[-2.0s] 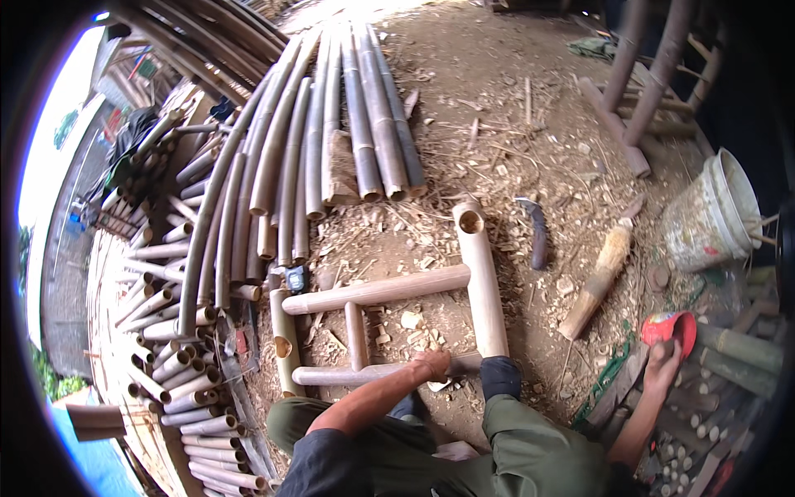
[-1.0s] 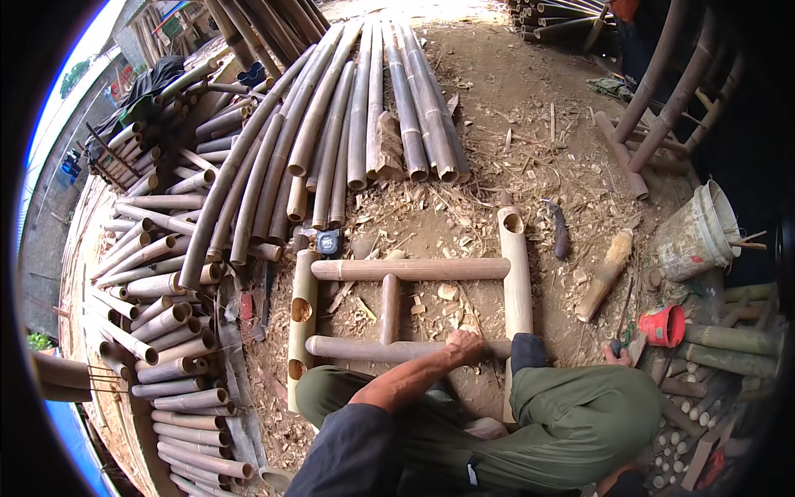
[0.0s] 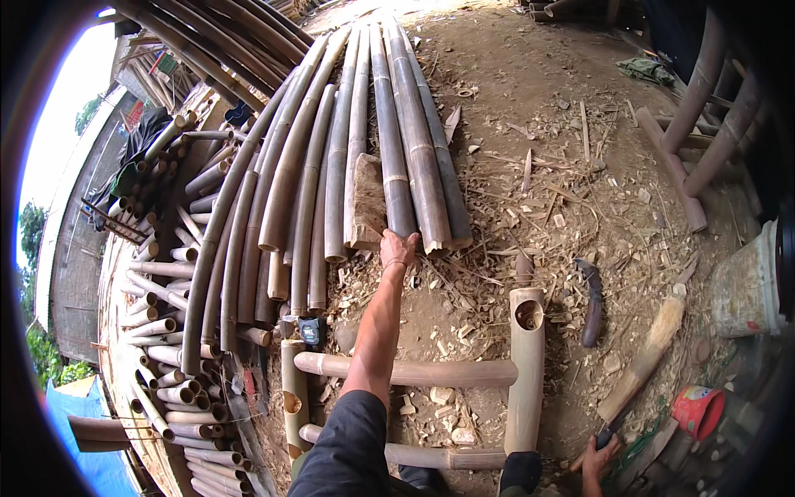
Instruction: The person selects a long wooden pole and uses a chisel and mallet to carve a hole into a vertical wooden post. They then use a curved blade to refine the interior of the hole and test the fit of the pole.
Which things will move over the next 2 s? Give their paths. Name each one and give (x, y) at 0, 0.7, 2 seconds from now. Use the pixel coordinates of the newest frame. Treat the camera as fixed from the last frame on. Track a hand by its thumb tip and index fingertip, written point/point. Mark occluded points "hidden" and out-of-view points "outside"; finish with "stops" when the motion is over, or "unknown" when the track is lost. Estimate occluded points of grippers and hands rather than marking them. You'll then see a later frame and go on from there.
long dark bamboo pole with tapered end: (411, 124) (410, 132) (446, 120)
left hand: (417, 235)/(392, 237) (457, 248)/(419, 227) (498, 224)/(479, 213)
right hand: (593, 440)/(616, 433) (592, 445)/(618, 434) (617, 445)/(643, 434)

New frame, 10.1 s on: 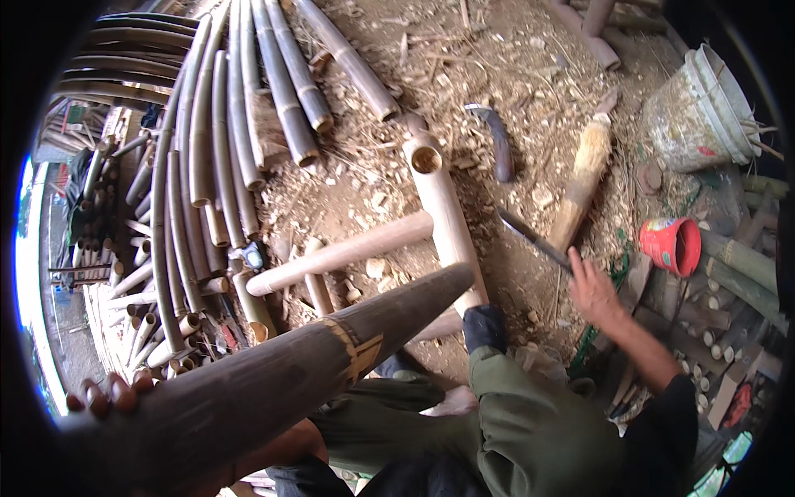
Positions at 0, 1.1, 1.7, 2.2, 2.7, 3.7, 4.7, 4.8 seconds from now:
machete with wooden handle: (544, 246) hidden hidden (507, 282) (485, 244) (397, 269) (396, 278) (381, 272)
frayed wooden club mallet: (581, 184) (581, 184) (581, 184) (581, 184) (581, 184) (549, 197) (461, 269) (451, 182)
long dark bamboo pole with tapered end: (311, 360) (380, 127) (304, 89) (342, 153) stops
left hand: (141, 484)/(82, 375) (439, 175)/(430, 179) (360, 204)/(359, 200) (420, 278)/(417, 277) (499, 281)/(505, 283) (386, 273)/(369, 276) (382, 275)/(367, 278) (375, 279)/(359, 284)
right hand: (582, 288)/(586, 254) (540, 372)/(566, 339) (383, 225)/(390, 183) (529, 338)/(546, 318) (520, 309)/(512, 307) (550, 258)/(543, 210) (488, 290)/(486, 237) (475, 243)/(490, 180)

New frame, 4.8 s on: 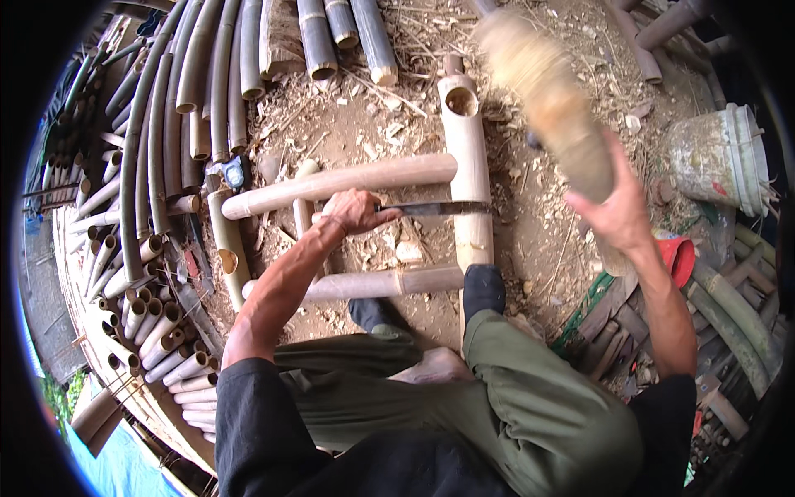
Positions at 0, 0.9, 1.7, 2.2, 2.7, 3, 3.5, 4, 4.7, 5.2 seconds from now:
machete with wooden handle: (407, 210) (410, 243) (431, 214) (427, 278) (431, 279) (431, 280) (429, 279) (404, 284) (421, 275) (431, 270)
frayed wooden club mallet: (565, 124) (641, 149) (646, 265) (604, 256) (598, 249) (584, 249) (566, 251) (493, 288) (491, 333) (501, 385)
left hand: (400, 217)/(374, 219) (406, 233)/(368, 235) (412, 233)/(395, 221) (401, 287)/(398, 277) (405, 288)/(402, 280) (404, 289)/(400, 279) (403, 289)/(399, 279) (398, 287)/(392, 279) (395, 278)/(389, 275) (400, 276)/(395, 272)
right hand: (577, 199)/(602, 138) (612, 225)/(642, 174) (622, 308)/(637, 269) (594, 311)/(607, 265) (591, 308)/(603, 258) (580, 313)/(595, 256) (565, 314)/(582, 254) (539, 334)/(545, 279) (537, 347)/(517, 313) (538, 333)/(524, 312)

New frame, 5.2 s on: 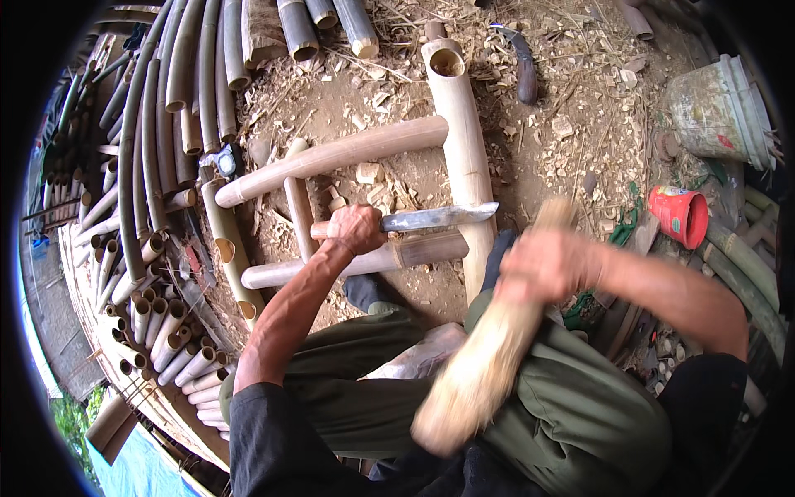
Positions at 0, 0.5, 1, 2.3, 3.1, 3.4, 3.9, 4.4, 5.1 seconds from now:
machete with wooden handle: (407, 221) (399, 226) (406, 214) (397, 210) (375, 204) (406, 156) (401, 157) (400, 166) (399, 169)
frayed wooden club mallet: (497, 338) (505, 247) (470, 368) (465, 313) (611, 175) (605, 135) (495, 144) (515, 137) (647, 94)
left hand: (374, 231)/(370, 228) (365, 236)/(359, 233) (374, 224)/(367, 221) (369, 225)/(364, 220) (389, 207)/(365, 207) (386, 162)/(354, 172) (388, 160)/(355, 170) (381, 162)/(339, 177) (379, 173)/(338, 184)
right hand: (534, 271)/(510, 243) (538, 275)/(517, 228) (523, 290)/(497, 272) (535, 299)/(524, 247) (608, 255)/(616, 203) (619, 199)/(612, 152) (537, 182)/(538, 115) (547, 170)/(552, 110) (560, 160)/(584, 107)

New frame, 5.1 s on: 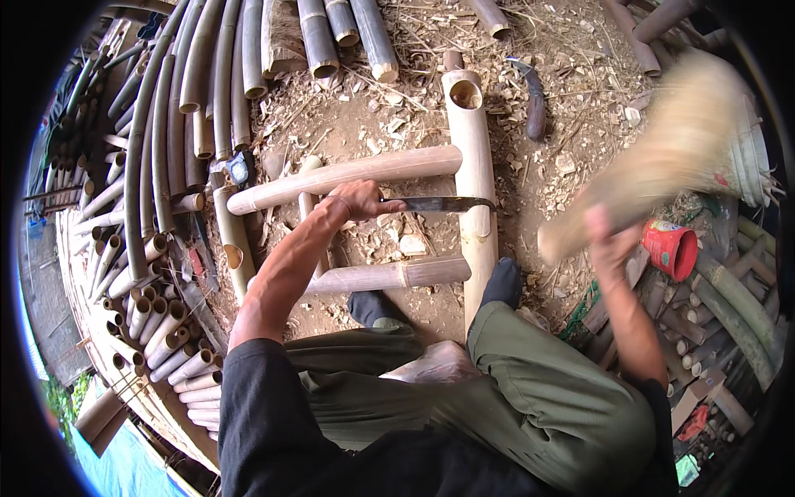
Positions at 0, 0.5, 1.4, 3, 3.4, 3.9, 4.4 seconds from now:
machete with wooden handle: (415, 204) (418, 189) (399, 208) (409, 236) (415, 235) (417, 207) (412, 213)
frayed wooden club mallet: (646, 168) (622, 194) (566, 195) (485, 319) (505, 331) (547, 186) (504, 223)
left hand: (398, 207)/(356, 212) (404, 192)/(364, 188) (372, 233)/(362, 226) (382, 241)/(375, 235) (400, 240)/(380, 229) (405, 212)/(364, 219) (400, 222)/(362, 227)
right hand: (565, 221)/(590, 173) (617, 219)/(620, 196) (566, 251)/(574, 201) (534, 296)/(510, 262) (546, 331)/(522, 287) (548, 256)/(569, 193) (538, 261)/(541, 205)

